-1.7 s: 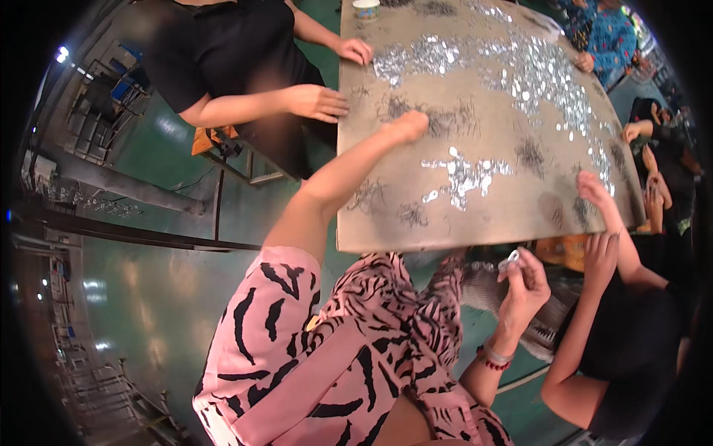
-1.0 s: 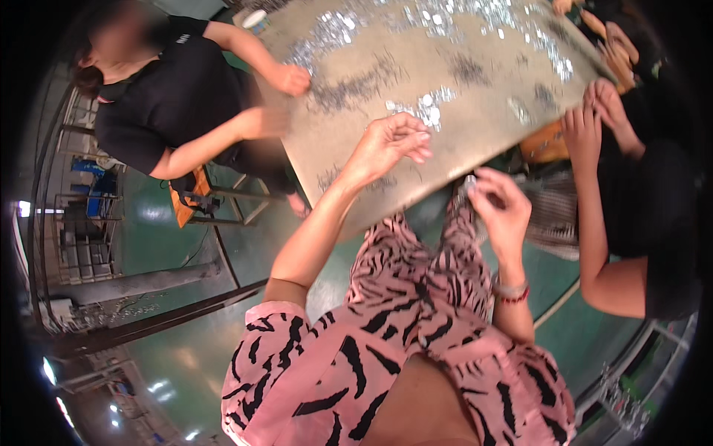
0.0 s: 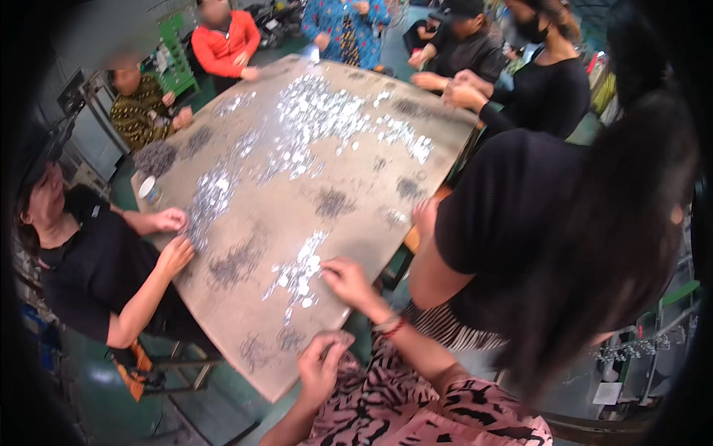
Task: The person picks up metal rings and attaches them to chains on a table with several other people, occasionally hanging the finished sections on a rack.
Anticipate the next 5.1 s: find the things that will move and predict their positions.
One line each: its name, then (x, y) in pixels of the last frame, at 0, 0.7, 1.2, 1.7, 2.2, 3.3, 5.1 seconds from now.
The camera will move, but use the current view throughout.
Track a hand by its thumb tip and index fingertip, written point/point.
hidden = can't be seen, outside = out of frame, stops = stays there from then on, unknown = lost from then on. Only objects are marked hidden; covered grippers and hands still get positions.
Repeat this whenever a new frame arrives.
chain of metal tabs and wire hooks: (346, 343) (343, 339) (351, 320) (363, 312) (367, 318) (353, 337) (347, 320)
left hand: (341, 343)/(344, 339) (341, 339)/(343, 336) (346, 331)/(342, 327) (250, 255)/(245, 249) (235, 250)/(234, 239) (345, 327)/(348, 321) (341, 327)/(342, 322)
right hand: (327, 273)/(324, 267) (335, 297)/(326, 277) (358, 322)/(353, 299) (362, 312)/(360, 293) (367, 321)/(364, 302) (362, 339)/(356, 324) (352, 286)/(349, 282)

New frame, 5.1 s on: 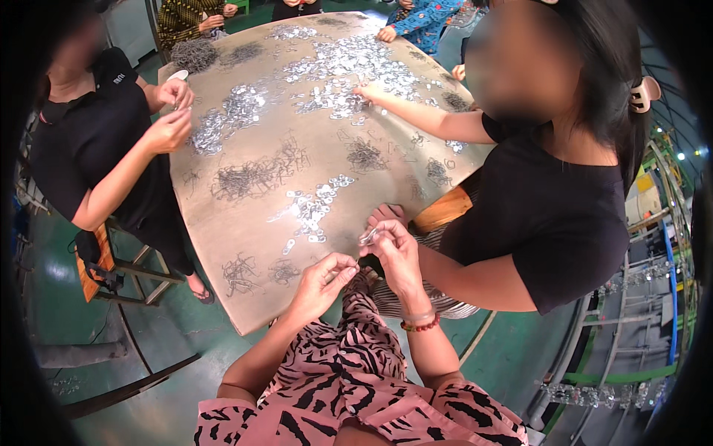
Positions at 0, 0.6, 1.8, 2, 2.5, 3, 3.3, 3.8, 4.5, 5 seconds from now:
chain of metal tabs and wire hooks: (361, 265) (386, 262) (370, 287) (368, 289) (374, 283) (385, 281) (383, 305) (382, 293) (382, 297) (387, 272)
left hand: (353, 271)/(354, 266) (363, 273)/(361, 258) (252, 174)/(254, 171) (277, 189)/(278, 188) (368, 283)/(367, 277) (375, 289)/(376, 284) (376, 307)/(377, 301) (371, 302)/(372, 296) (375, 300)/(375, 293) (376, 286)/(373, 280)
right hand: (377, 233)/(375, 229) (384, 266)/(393, 249) (371, 291)/(374, 275) (368, 294)/(369, 278) (376, 289)/(380, 278) (404, 264)/(400, 250) (332, 217)/(328, 202) (355, 205)/(349, 186) (354, 205)/(348, 195) (395, 263)/(398, 245)

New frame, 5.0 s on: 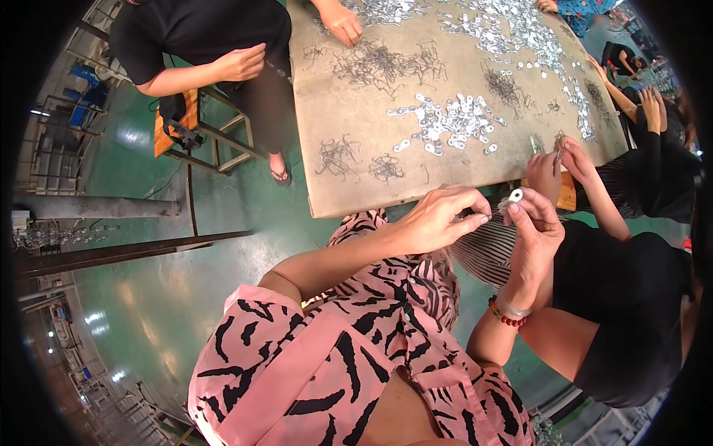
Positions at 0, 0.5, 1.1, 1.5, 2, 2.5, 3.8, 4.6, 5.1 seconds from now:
chain of metal tabs and wire hooks: (499, 209) (489, 195) (483, 182) (482, 181) (472, 193) (469, 201) (489, 175) (479, 192) (476, 172)
left hand: (483, 218)/(482, 210) (444, 139)/(439, 131) (388, 73)/(388, 73) (483, 169)/(484, 164) (468, 182)/(469, 179) (459, 200)/(461, 197) (390, 81)/(392, 76) (376, 69)/(372, 64) (474, 169)/(473, 164)
right hand: (511, 203)/(520, 187) (509, 194)/(518, 181) (504, 177)/(515, 161) (487, 182)/(496, 168) (483, 199)/(490, 186) (480, 139)/(480, 134) (493, 179)/(503, 160) (502, 172)/(517, 147) (478, 181)/(487, 163)

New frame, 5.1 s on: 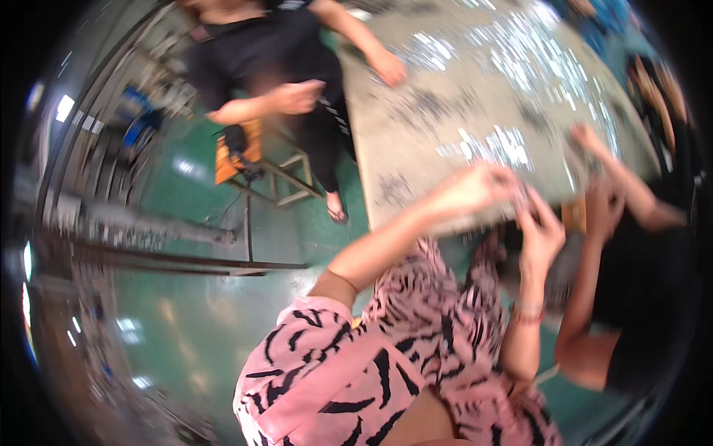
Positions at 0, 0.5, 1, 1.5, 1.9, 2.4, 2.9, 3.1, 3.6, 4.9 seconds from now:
chain of metal tabs and wire hooks: (518, 198) (570, 216) (647, 383) hidden hidden hidden hidden hidden hidden hidden
left hand: (516, 195)/(515, 191) (571, 216)/(568, 203) (557, 215)/(556, 211) (509, 224)/(511, 225) (507, 217)/(510, 222) (515, 231)/(518, 233) (523, 233)/(526, 236) (526, 235)/(529, 237) (506, 265)/(506, 262) (441, 135)/(440, 134)
right hand: (521, 207)/(528, 190) (562, 220)/(567, 212) unknown

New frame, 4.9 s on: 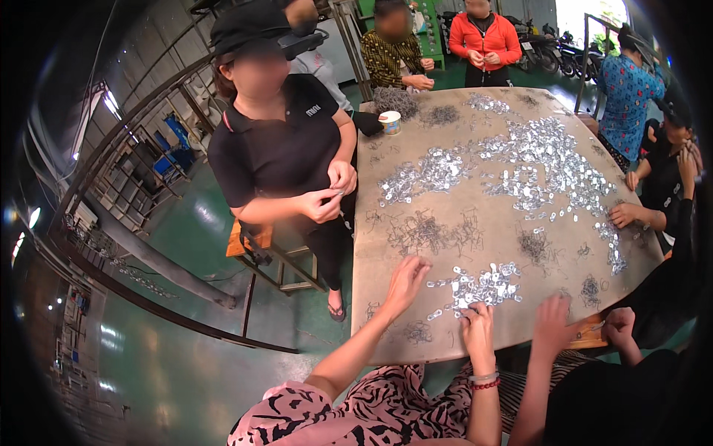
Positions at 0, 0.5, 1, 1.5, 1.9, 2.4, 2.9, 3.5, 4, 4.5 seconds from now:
chain of metal tabs and wire hooks: hidden hidden (457, 321) (438, 327) (448, 335) (481, 344) (488, 348) (501, 357) (487, 367) (473, 377)
left hand: (427, 268)/(426, 266) (447, 292)/(448, 292) (451, 312)/(453, 314) (437, 325)/(440, 323) (449, 333)/(450, 330) (467, 353)/(468, 347) (470, 358)/(469, 353) (394, 269)/(393, 265) (410, 269)/(411, 266) (438, 279)/(440, 274)
right hand: (465, 319)/(465, 310) (476, 309)/(477, 302) (463, 325)/(462, 318) (472, 325)/(478, 315) (473, 313)/(473, 301) (488, 340)/(496, 324) (492, 348)/(503, 333) (502, 359)/(515, 344) (485, 373)/(497, 360) (474, 380)/(484, 368)

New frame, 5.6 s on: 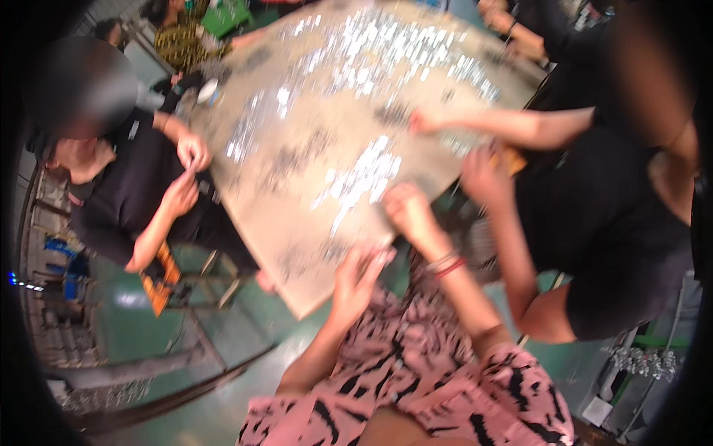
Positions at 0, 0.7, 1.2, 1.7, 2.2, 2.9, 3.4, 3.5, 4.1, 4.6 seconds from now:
chain of metal tabs and wire hooks: (390, 252) (396, 245) (417, 228) (413, 232) (413, 237) (411, 252) (410, 244) (411, 246) (410, 253) (400, 251)
left hand: (380, 258)/(381, 252) (391, 249)/(389, 243) (406, 239)/(404, 233) (350, 218)/(348, 208) (287, 202)/(285, 196) (288, 195)/(289, 187) (407, 242)/(408, 236) (407, 241)/(409, 236) (402, 257)/(402, 251) (394, 253)/(394, 248)
right hand: (392, 204)/(388, 200) (388, 197)/(381, 183) (423, 227)/(425, 191) (418, 229)/(421, 206) (421, 233)/(420, 213) (418, 249)/(417, 230) (415, 249)/(418, 224) (416, 251)/(421, 226) (390, 181)/(383, 175) (389, 204)/(388, 191)

